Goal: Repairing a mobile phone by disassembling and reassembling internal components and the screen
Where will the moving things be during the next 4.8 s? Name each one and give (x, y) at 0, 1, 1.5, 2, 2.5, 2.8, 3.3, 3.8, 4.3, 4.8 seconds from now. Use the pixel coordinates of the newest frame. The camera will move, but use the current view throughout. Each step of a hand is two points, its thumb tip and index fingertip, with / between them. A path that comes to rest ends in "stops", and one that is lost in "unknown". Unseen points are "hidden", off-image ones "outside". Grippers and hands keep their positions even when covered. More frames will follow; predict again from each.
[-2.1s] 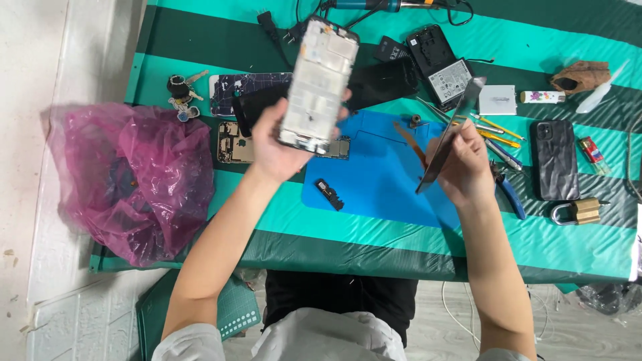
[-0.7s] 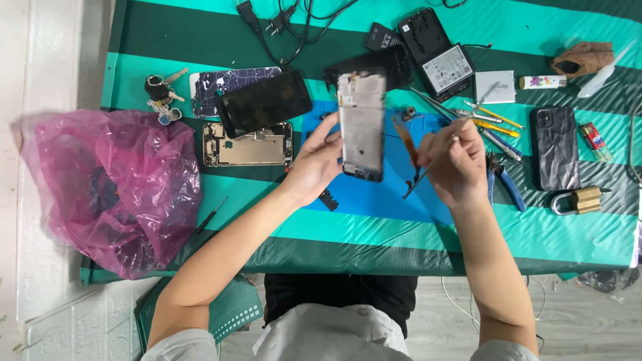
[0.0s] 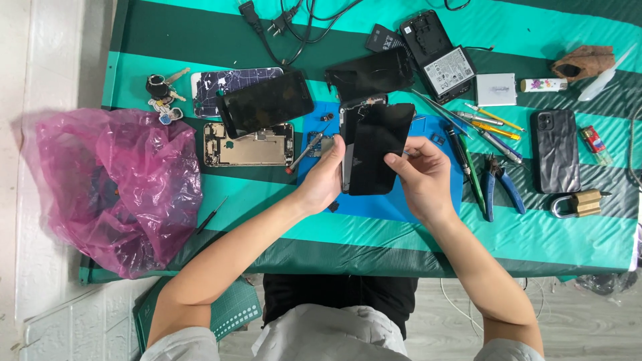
phone mid-frame chassis: (353, 140) (366, 151) (363, 153) (373, 166) (376, 172) (385, 165) (379, 164) (388, 176) (393, 182) (423, 160)
phone screen with orange flex cable: (379, 148) (367, 151) (365, 153) (373, 166) (377, 173) (386, 165) (380, 165) (389, 180) (394, 186) (423, 161)
left hand: (346, 135)/(361, 122) (342, 141)/(375, 139) (335, 145)/(347, 136) (345, 158)/(367, 150) (350, 174)/(370, 164) (366, 163)/(389, 146) (359, 164)/(374, 159) (369, 178)/(381, 179) (373, 182)/(383, 186) (380, 189)/(392, 183)
right hand: (388, 155)/(394, 145) (373, 158)/(394, 134) (371, 162)/(395, 136) (390, 162)/(395, 155) (393, 169)/(396, 165) (405, 153)/(405, 153) (396, 151)/(400, 144) (391, 162)/(396, 157) (388, 165)/(395, 168) (435, 120)/(439, 131)

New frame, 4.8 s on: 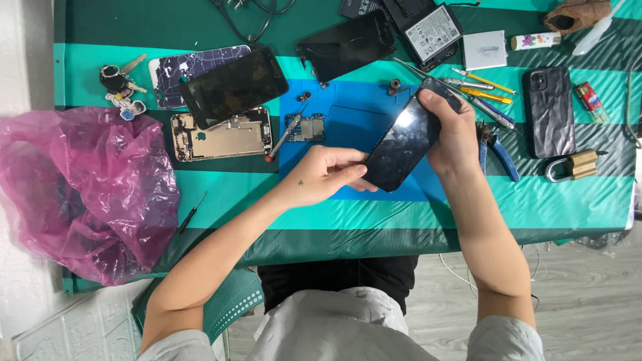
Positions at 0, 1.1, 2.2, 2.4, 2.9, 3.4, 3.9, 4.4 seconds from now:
phone mid-frame chassis: (409, 135) (374, 79) (384, 95) (399, 114) (417, 145) (411, 153) (401, 157) (404, 135)
phone screen with orange flex cable: (409, 136) (374, 79) (384, 95) (401, 116) (418, 147) (412, 155) (402, 160) (406, 138)
left hand: (365, 171)/(378, 163) (339, 136)/(355, 118) (345, 142)/(356, 132) (350, 151)/(362, 137) (362, 172)/(373, 160) (373, 178)/(379, 171) (372, 175)/(377, 173) (361, 155)/(362, 144)
right hand: (419, 90)/(425, 102) (382, 139)/(385, 111) (378, 141)/(390, 108) (402, 121)/(412, 105) (409, 152)/(429, 134) (430, 150)/(445, 136) (431, 150)/(440, 138) (416, 121)/(408, 121)

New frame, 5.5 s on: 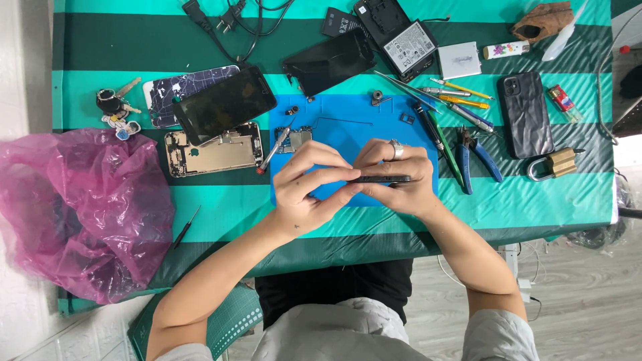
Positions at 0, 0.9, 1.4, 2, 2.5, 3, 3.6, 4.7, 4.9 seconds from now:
phone mid-frame chassis: (381, 178) (369, 173) (373, 159) (383, 130) (381, 120) (358, 104) (363, 99) stops
phone screen with orange flex cable: (381, 180) (369, 176) (373, 161) (383, 130) (381, 120) (358, 104) (363, 99) stops
left hand: (362, 180)/(362, 173) (352, 174)/(355, 171) (366, 178)/(355, 139) (352, 165)/(357, 142) (344, 158)/(348, 133) (330, 145)/(331, 119) (337, 161)/(330, 126) (336, 164)/(325, 130) (335, 160)/(323, 127)
right hand: (346, 186)/(356, 183) (379, 180)/(363, 169) (388, 166)/(373, 155) (432, 89)/(403, 93) (407, 102)/(397, 92) (364, 145)/(365, 137) (368, 168)/(367, 114) (367, 166)/(374, 110) (368, 163)/(374, 110)

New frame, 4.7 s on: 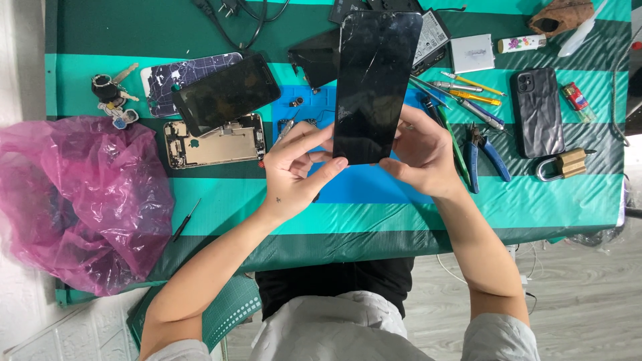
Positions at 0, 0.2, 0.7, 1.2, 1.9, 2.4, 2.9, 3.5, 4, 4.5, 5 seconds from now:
phone mid-frame chassis: (373, 88) (372, 87) (380, 96) (357, 109) (366, 113) (351, 113) (345, 110) (366, 117) (382, 125) (427, 99) (440, 100)
phone screen with orange flex cable: (373, 88) (372, 87) (380, 96) (356, 109) (359, 113) hidden hidden (362, 115) (351, 118) (346, 109) (361, 129)
left hand: (342, 160)/(332, 124) (341, 155)/(330, 121) (343, 148)/(337, 113) (355, 158)/(337, 112) (361, 176)/(352, 121) (345, 165)/(351, 121) (326, 150)/(346, 125) (359, 175)/(346, 117) (343, 172)/(343, 114) (333, 172)/(341, 124) (341, 179)/(342, 126)
right hand: (373, 162)/(383, 103) (374, 158)/(383, 104) (382, 129)/(385, 112) (354, 152)/(359, 133) (364, 156)/(363, 135) (363, 152)/(358, 129) (381, 126)/(374, 113) (362, 162)/(370, 112) (379, 157)/(382, 103) (423, 134)/(423, 69) (425, 145)/(440, 69)

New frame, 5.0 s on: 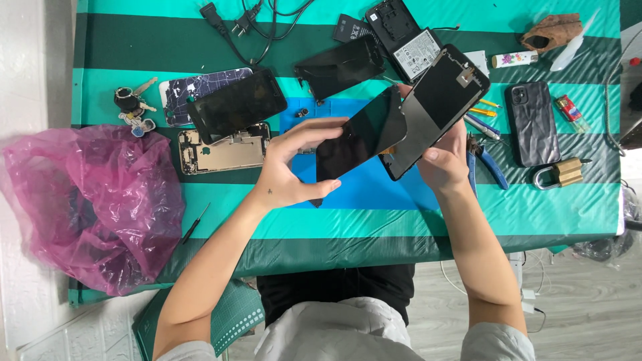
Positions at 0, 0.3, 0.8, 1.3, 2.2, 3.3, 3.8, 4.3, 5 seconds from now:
phone mid-frame chassis: (435, 110) (443, 106) (437, 107) (436, 110) (431, 110) (430, 103) (405, 105) (392, 116) (376, 125)
phone screen with orange flex cable: (360, 136) (362, 138) (363, 135) (361, 135) (361, 135) (360, 136) (265, 66) (228, 88) (238, 91)
left hand: (341, 183)/(342, 133) (341, 181)/(342, 131) (343, 181)/(342, 128) (342, 180)/(341, 124) (342, 181)/(341, 123) (341, 183)/(338, 120) (233, 87)/(250, 77) (192, 87)/(200, 72) (242, 119)/(215, 82)
right hand: (422, 153)/(435, 82) (432, 148)/(442, 78) (417, 154)/(440, 81) (416, 155)/(444, 82) (409, 156)/(439, 81) (411, 142)/(440, 75) (424, 111)/(397, 91) (413, 115)/(400, 112) (402, 121)/(390, 122)

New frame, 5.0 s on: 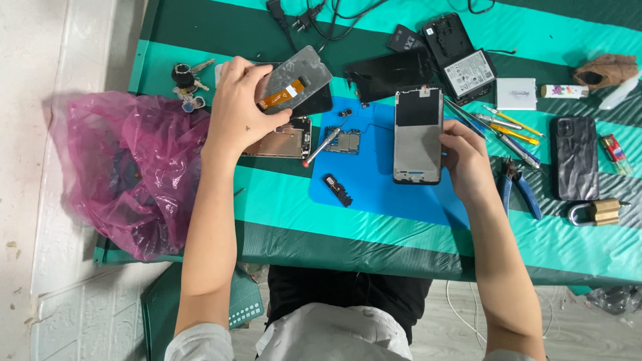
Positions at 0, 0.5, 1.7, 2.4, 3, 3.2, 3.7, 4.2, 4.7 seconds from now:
phone mid-frame chassis: (417, 135) (414, 135) (417, 159) (418, 162) (419, 166) (427, 170) (449, 179) (424, 177) (424, 177)
phone motherboard: (343, 141) (343, 141) hidden (345, 142) (348, 146) (350, 149) (349, 148) (349, 148) (360, 147)
left hand: (289, 110)/(271, 71) (288, 111)/(274, 77) (362, 165)/(368, 150) (347, 150)/(361, 122) (349, 157)/(367, 122) (349, 159)/(370, 125) (344, 161)/(363, 125) (344, 158)/(363, 122) (358, 157)/(368, 113)
right hand: (444, 136)/(432, 135) (437, 139)/(435, 141) (447, 164)/(434, 141) (448, 151)/(445, 137) (450, 150)/(442, 132) (453, 151)/(444, 123) (442, 163)/(434, 138) (416, 182)/(412, 183) (433, 229)/(443, 218)

